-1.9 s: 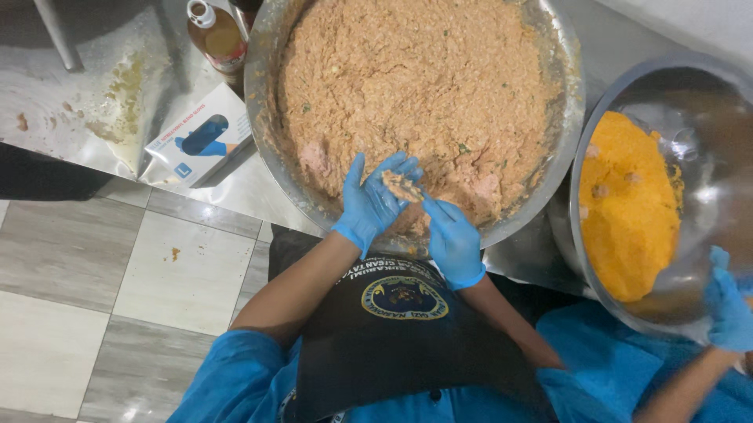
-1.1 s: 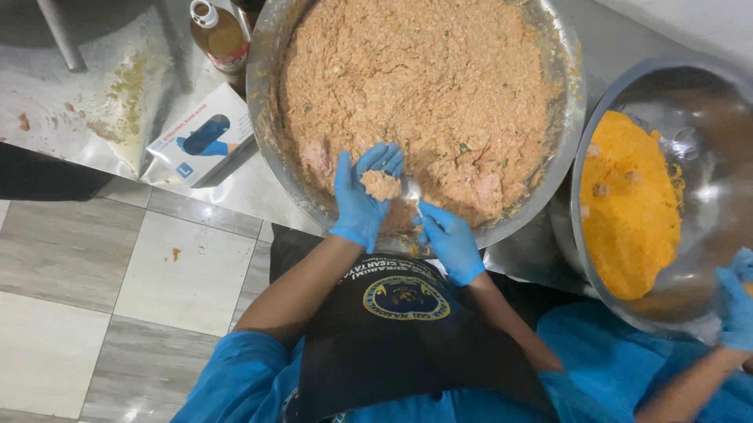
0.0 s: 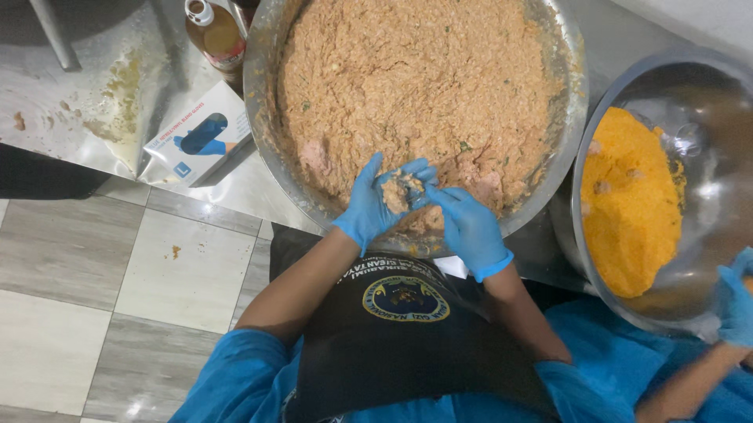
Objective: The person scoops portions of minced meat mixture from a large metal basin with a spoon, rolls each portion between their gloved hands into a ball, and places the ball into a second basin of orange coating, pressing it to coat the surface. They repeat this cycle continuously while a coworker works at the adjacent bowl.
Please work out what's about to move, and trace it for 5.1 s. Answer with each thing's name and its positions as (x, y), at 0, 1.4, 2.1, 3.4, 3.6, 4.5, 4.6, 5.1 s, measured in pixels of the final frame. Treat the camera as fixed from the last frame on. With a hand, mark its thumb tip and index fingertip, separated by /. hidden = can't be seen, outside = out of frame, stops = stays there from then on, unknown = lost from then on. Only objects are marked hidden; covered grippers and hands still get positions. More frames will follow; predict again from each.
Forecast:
metal spoon: (418, 188) (413, 198) (397, 201) (395, 196) (399, 192) (402, 205) (413, 198) (400, 199)
minced meat ball: (395, 196) (403, 205) (389, 180) (377, 189) (381, 190) (390, 186) (402, 177) (389, 196)
left hand: (377, 154)/(423, 162) (385, 161)/(429, 169) (369, 156)/(384, 135) (349, 149)/(391, 140) (350, 150)/(392, 142) (358, 153)/(397, 150) (358, 152)/(398, 148) (359, 149)/(404, 147)
right hand: (445, 211)/(426, 191) (450, 210)/(427, 198) (407, 216)/(400, 201) (411, 220)/(402, 203) (418, 219)/(409, 200) (418, 217)/(406, 203) (421, 211)/(412, 196) (430, 226)/(413, 206)

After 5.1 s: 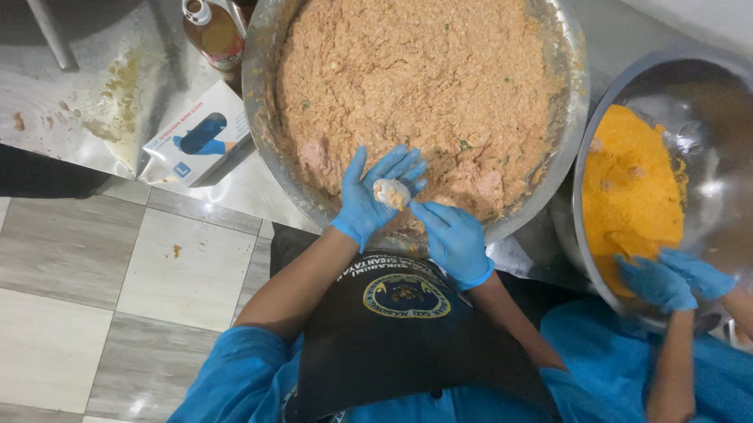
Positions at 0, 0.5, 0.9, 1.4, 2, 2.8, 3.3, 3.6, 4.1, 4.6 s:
metal spoon: (400, 199) (410, 195) (424, 182) (395, 201) (403, 197) (402, 190) (404, 191) (409, 180) (389, 196) (393, 190)
minced meat ball: (389, 195) (398, 191) (384, 187) (383, 188) (386, 189) (384, 183) (386, 186) (382, 182) (376, 177) (380, 185)
left hand: (358, 148)/(404, 146) (360, 151)/(405, 148) (359, 150)/(403, 147) (361, 150)/(398, 144) (357, 148)/(400, 145) (350, 150)/(392, 141) (352, 150)/(393, 148) (344, 146)/(391, 140) (337, 140)/(382, 131) (359, 146)/(396, 147)
right hand: (430, 225)/(413, 205) (438, 223)/(422, 203) (443, 214)/(433, 193) (411, 220)/(403, 206) (429, 219)/(417, 201) (417, 213)/(408, 196) (425, 222)/(417, 201) (418, 218)/(412, 194) (401, 215)/(392, 202) (418, 222)/(407, 198)

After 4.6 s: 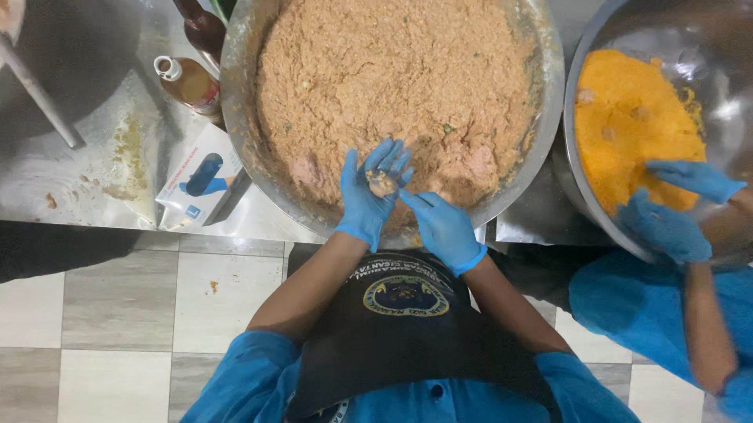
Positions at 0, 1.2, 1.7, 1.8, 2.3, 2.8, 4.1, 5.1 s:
metal spoon: (391, 187) (393, 192) (401, 167) (401, 177) (392, 182) (409, 171) (407, 177) (404, 186)
minced meat ball: (380, 184) (382, 178) (386, 166) (384, 170) (379, 176) (379, 176) (384, 176) (386, 173)
left hand: (351, 153)/(387, 145) (352, 151)/(387, 142) (345, 143)/(382, 126) (350, 141)/(388, 126) (345, 148)/(378, 132) (356, 148)/(384, 133) (352, 150)/(384, 141) (342, 153)/(382, 139)
right hand: (421, 212)/(405, 191) (405, 209)/(396, 196) (415, 199)/(410, 181) (413, 201)/(407, 186) (415, 209)/(405, 191) (429, 205)/(420, 184) (429, 211)/(415, 188) (420, 205)/(408, 191)

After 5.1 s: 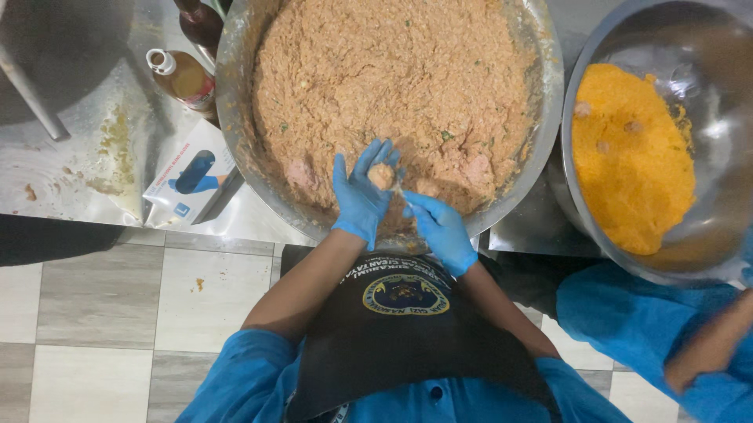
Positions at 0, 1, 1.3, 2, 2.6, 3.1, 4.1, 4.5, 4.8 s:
metal spoon: (399, 190) (391, 196) (386, 188) (393, 192) (389, 189) (398, 186) (612, 181) (635, 204) (662, 177)
minced meat ball: (381, 176) (379, 174) (374, 181) (374, 184) (374, 185) (377, 178) (620, 166) (630, 198) (630, 198)
left hand: (337, 154)/(379, 142) (351, 155)/(373, 136) (338, 152)/(376, 138) (340, 152)/(380, 138) (337, 155)/(378, 141) (338, 149)/(386, 135) (315, 158)/(356, 142) (313, 161)/(355, 145) (301, 164)/(343, 145)
right hand: (415, 210)/(403, 196) (405, 214)/(397, 200) (411, 216)/(400, 196) (411, 216)/(402, 199) (414, 216)/(403, 197) (416, 211)/(409, 194) (608, 186)/(609, 176) (629, 201)/(633, 197) (648, 192)/(655, 176)

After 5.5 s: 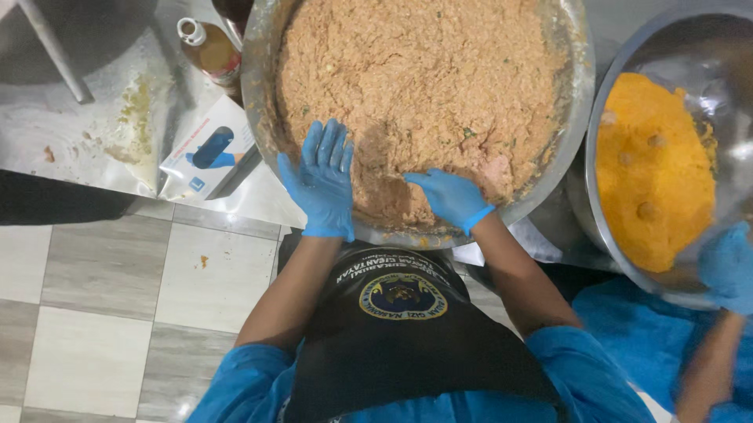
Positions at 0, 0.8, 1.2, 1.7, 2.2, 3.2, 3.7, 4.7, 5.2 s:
metal spoon: (400, 176) (403, 206) (413, 179) (415, 188) (420, 194) (434, 185) (428, 211) (437, 212) (411, 177)
minced meat ball: hidden hidden hidden hidden hidden hidden (420, 214) (420, 216) (393, 180)
left hand: (280, 156)/(318, 124) (284, 162)/(322, 128) (290, 157)/(330, 127) (288, 158)/(327, 127) (294, 159)/(333, 128) (301, 159)/(340, 131) (299, 159)/(338, 131) (305, 156)/(345, 129) (359, 150)/(395, 145)
right hand: (426, 190)/(406, 178) (432, 203)/(405, 207) (441, 189)/(419, 180) (447, 191)/(423, 190) (451, 193)/(429, 192) (458, 194)/(441, 186) (453, 206)/(430, 211) (449, 211)/(436, 208) (448, 192)/(429, 179)

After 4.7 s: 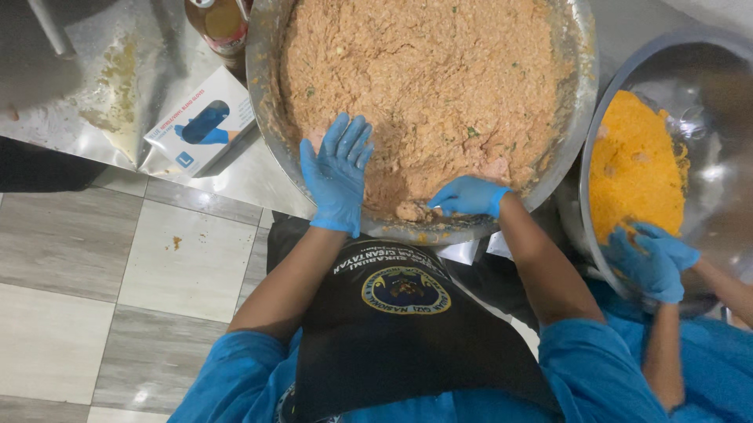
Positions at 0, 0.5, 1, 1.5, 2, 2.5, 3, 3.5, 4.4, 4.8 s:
metal spoon: (428, 209) (409, 172) (428, 168) (402, 180) (406, 168) (458, 128) (416, 164) (430, 164) (409, 189) (418, 180)
minced meat ball: (411, 211) (390, 174) (380, 173) (378, 173) (381, 170) (372, 170) (392, 177) (398, 184) (398, 172) (380, 180)
left hand: (303, 140)/(345, 117) (358, 139)/(394, 138) (358, 137)/(397, 131) (360, 144)/(389, 129) (367, 145)/(396, 130) (358, 142)/(384, 129) (372, 134)/(418, 147) (383, 141)/(425, 154) (358, 133)/(408, 133) (352, 135)/(404, 132)
right hand: (440, 209)/(427, 205) (444, 190)/(426, 176) (454, 200)/(444, 177) (427, 220)/(417, 192) (428, 202)/(420, 175) (475, 153)/(473, 136) (453, 181)/(428, 166) (464, 189)/(443, 171) (424, 205)/(413, 191) (444, 206)/(430, 185)

